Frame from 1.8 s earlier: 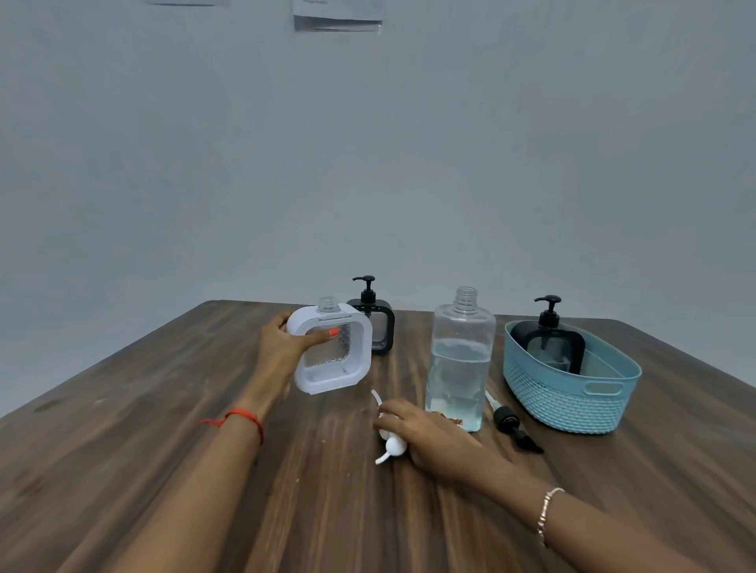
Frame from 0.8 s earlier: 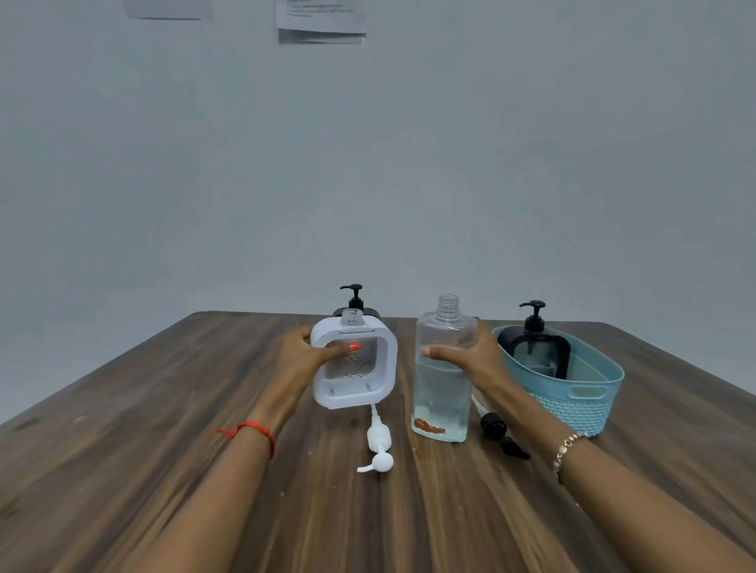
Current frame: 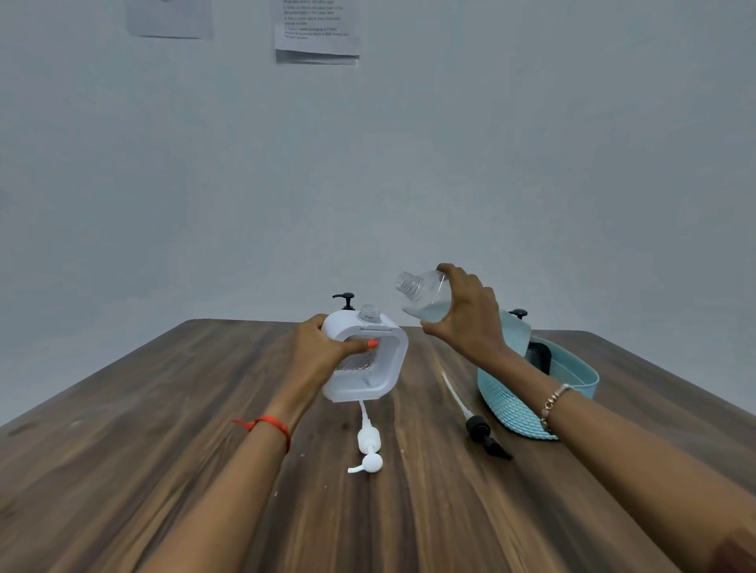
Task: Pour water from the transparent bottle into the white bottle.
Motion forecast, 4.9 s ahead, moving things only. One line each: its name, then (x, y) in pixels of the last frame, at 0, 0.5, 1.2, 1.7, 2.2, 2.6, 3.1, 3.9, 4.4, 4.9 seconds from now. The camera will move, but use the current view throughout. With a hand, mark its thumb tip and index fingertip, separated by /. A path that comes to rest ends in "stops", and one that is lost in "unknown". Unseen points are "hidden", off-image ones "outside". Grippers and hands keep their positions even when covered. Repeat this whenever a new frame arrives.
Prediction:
white square dispenser bottle: (364, 356) (374, 360) (376, 365) (379, 369) (380, 369) (381, 370) (386, 373) (387, 376) stops
tall transparent bottle: (458, 314) (467, 320) (469, 320) stops
left hand: (375, 343)/(351, 325) (386, 347)/(363, 328) (387, 355)/(363, 331) (391, 360)/(367, 337) (393, 361)/(368, 339) (395, 361)/(371, 337) (399, 362)/(374, 341) stops
right hand: (418, 317)/(437, 272) (421, 335)/(431, 284) (434, 343)/(429, 291) (431, 343)/(430, 292) (429, 342)/(432, 293) (431, 342)/(433, 291) (435, 343)/(437, 293) (432, 339)/(434, 292) stops

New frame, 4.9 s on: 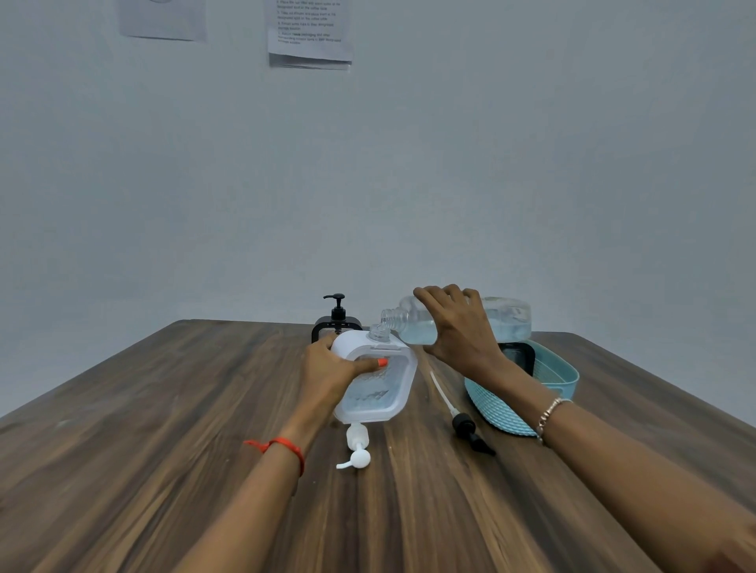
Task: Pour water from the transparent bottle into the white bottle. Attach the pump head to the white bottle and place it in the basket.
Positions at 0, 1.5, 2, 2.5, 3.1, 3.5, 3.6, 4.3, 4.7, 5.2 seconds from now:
white square dispenser bottle: (374, 377) (360, 370) (348, 371) (341, 365) (332, 362) (351, 362) (355, 362) (368, 355) (373, 355) (379, 359)
white pump head: (358, 441) (358, 441) (358, 441) (358, 441) (357, 412) (399, 231) (395, 228) (368, 292) (372, 294) (381, 290)
tall transparent bottle: (458, 320) (437, 327) (416, 371) stops
left hand: (385, 362)/(360, 344) (366, 353)/(349, 340) (351, 355)/(334, 344) (345, 350)/(331, 337) (336, 347)/(320, 335) (355, 347)/(341, 332) (360, 346)/(344, 332) (372, 336)/(354, 319) (378, 337)/(360, 323) (385, 339)/(365, 325)
right hand: (415, 340)/(420, 294) (400, 329)/(423, 283) (402, 366)/(419, 330) (399, 390)/(391, 381) (355, 425)/(343, 407) (398, 232)/(395, 236) (394, 227)/(391, 233) (372, 292)/(364, 283) (384, 301)/(374, 282) (365, 307)/(393, 313)

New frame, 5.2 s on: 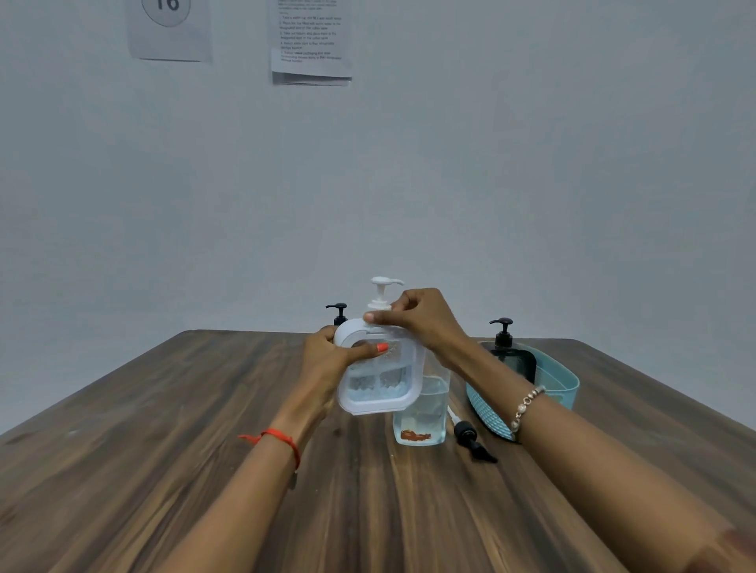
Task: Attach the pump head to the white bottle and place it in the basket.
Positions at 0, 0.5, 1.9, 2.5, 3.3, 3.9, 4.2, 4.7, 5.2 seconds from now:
white square dispenser bottle: (379, 367) (385, 372) (420, 377) (548, 377) (530, 359) (525, 377) stops
white pump head: (380, 300) (390, 302) (423, 317) (539, 312) (527, 319) (522, 344) (520, 348) stops
left hand: (385, 348)/(366, 335) (392, 353)/(374, 338) (426, 360)/(406, 339) (544, 356)/(530, 340) (527, 344)/(523, 331) (531, 372)/(499, 368) (524, 377)/(498, 371) (514, 376)/(497, 366) (496, 368)/(496, 360)
right hand: (365, 317)/(392, 323) (361, 312)/(397, 327) (411, 287)/(408, 287) (555, 286)/(532, 266) (548, 344)/(537, 329) (542, 367)/(530, 355) (541, 370)/(530, 354) (541, 371)/(544, 366) (541, 375)/(549, 371)

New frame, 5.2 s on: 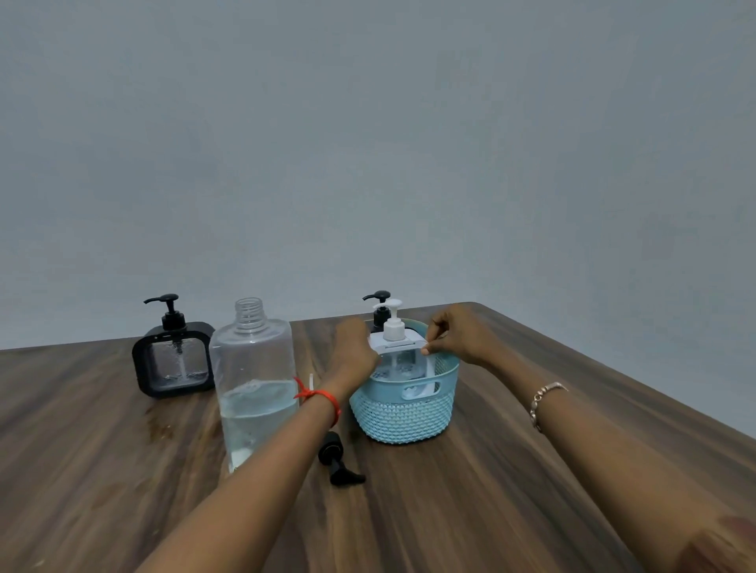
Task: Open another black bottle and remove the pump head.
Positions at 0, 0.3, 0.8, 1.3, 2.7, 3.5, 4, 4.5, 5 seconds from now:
white square dispenser bottle: (398, 366) (400, 363) (375, 368) stops
black square dispenser bottle: (175, 360) (175, 360) (175, 360) (167, 359) (128, 409) (145, 421) (152, 421) (128, 434) (97, 419)
black pump head: (172, 315) (172, 315) (167, 315) (161, 315) (85, 330) (86, 342) (66, 343) (50, 305) (142, 560)
left hand: (371, 354)/(369, 345) (382, 339)/(385, 324) (170, 253)/(170, 233) (127, 354)/(105, 335) (59, 414)/(60, 380) (49, 436)/(65, 396) (79, 425)/(68, 391) (58, 446)/(47, 414) (26, 424)/(3, 403)
right hand: (423, 354)/(431, 349) (434, 343)/(433, 338) (226, 213)/(229, 211) (164, 347)/(202, 315) (8, 369)/(47, 366) (81, 349)/(118, 302) (52, 374)/(81, 351) (86, 332)/(74, 281) (195, 523)/(145, 500)

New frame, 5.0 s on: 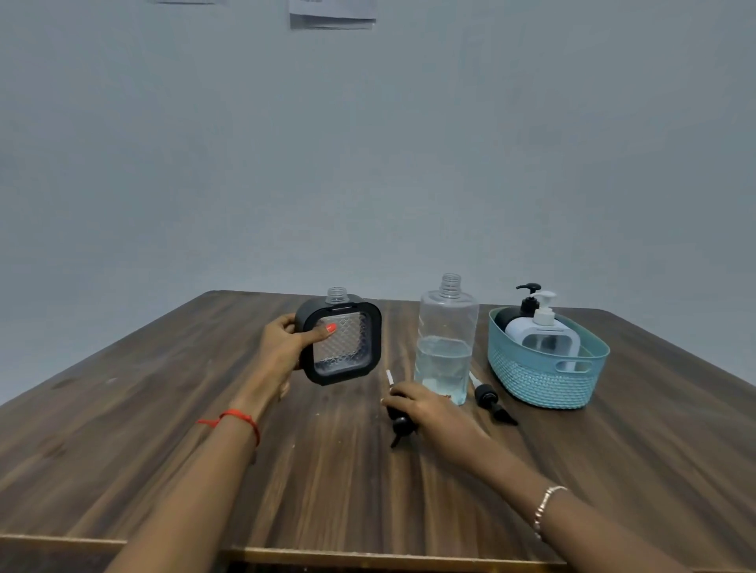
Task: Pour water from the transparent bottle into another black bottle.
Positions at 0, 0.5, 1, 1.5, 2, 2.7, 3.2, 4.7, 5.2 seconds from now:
tall transparent bottle: (445, 343) (445, 343) (448, 347) (466, 272) (494, 266) (499, 264) (501, 264) stops
black square dispenser bottle: (339, 340) (354, 343) (370, 340) (376, 327) (389, 318) (394, 318) (397, 324) (403, 335) (403, 337)
left hand: (334, 330)/(317, 317) (348, 331)/(333, 319) (364, 331)/(350, 313) (374, 319)/(357, 302) (394, 311)/(370, 288) (400, 311)/(373, 288) (402, 319)/(376, 295) (407, 327)/(381, 304) (407, 330)/(382, 306)
right hand: (411, 414)/(381, 393) (439, 366)/(421, 341) (429, 342)/(450, 308) (435, 282)/(464, 229) (464, 286)/(463, 226) (473, 298)/(459, 234) (477, 299)/(460, 238) (484, 300)/(461, 240) (484, 302)/(462, 241)

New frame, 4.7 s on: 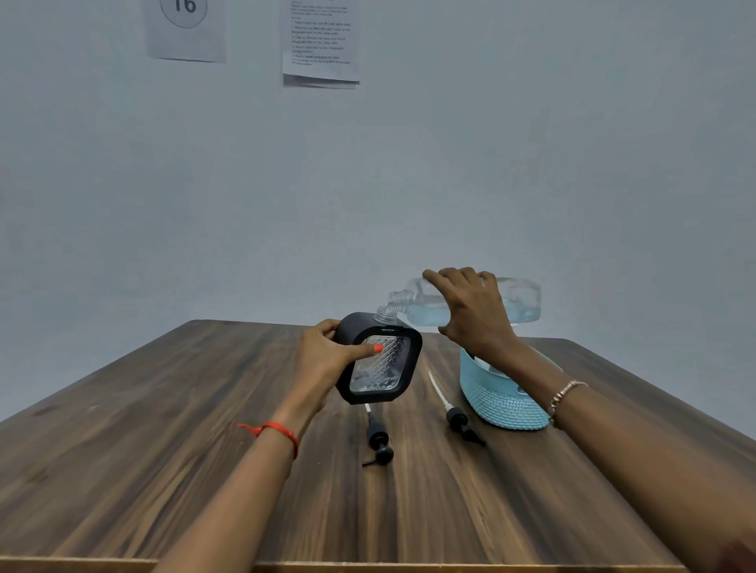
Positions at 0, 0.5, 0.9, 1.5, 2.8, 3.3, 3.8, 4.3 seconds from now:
tall transparent bottle: (465, 300) (465, 302) (465, 303) (467, 304) (465, 311) (443, 332) (424, 368) (422, 366)
black square dispenser bottle: (378, 359) (378, 361) (380, 362) (381, 365) (383, 368) (367, 368) (355, 371) (350, 364)
left hand: (382, 351)/(359, 332) (381, 354)/(360, 333) (382, 356)/(361, 335) (383, 358)/(362, 337) (386, 360)/(365, 339) (367, 361)/(351, 342) (352, 365)/(340, 344) (345, 357)/(336, 337)
right hand: (450, 329)/(429, 276) (450, 330)/(430, 277) (451, 331)/(429, 277) (448, 335)/(430, 278) (450, 337)/(432, 285) (421, 325)/(443, 291) (415, 370)/(425, 329) (433, 371)/(426, 354)

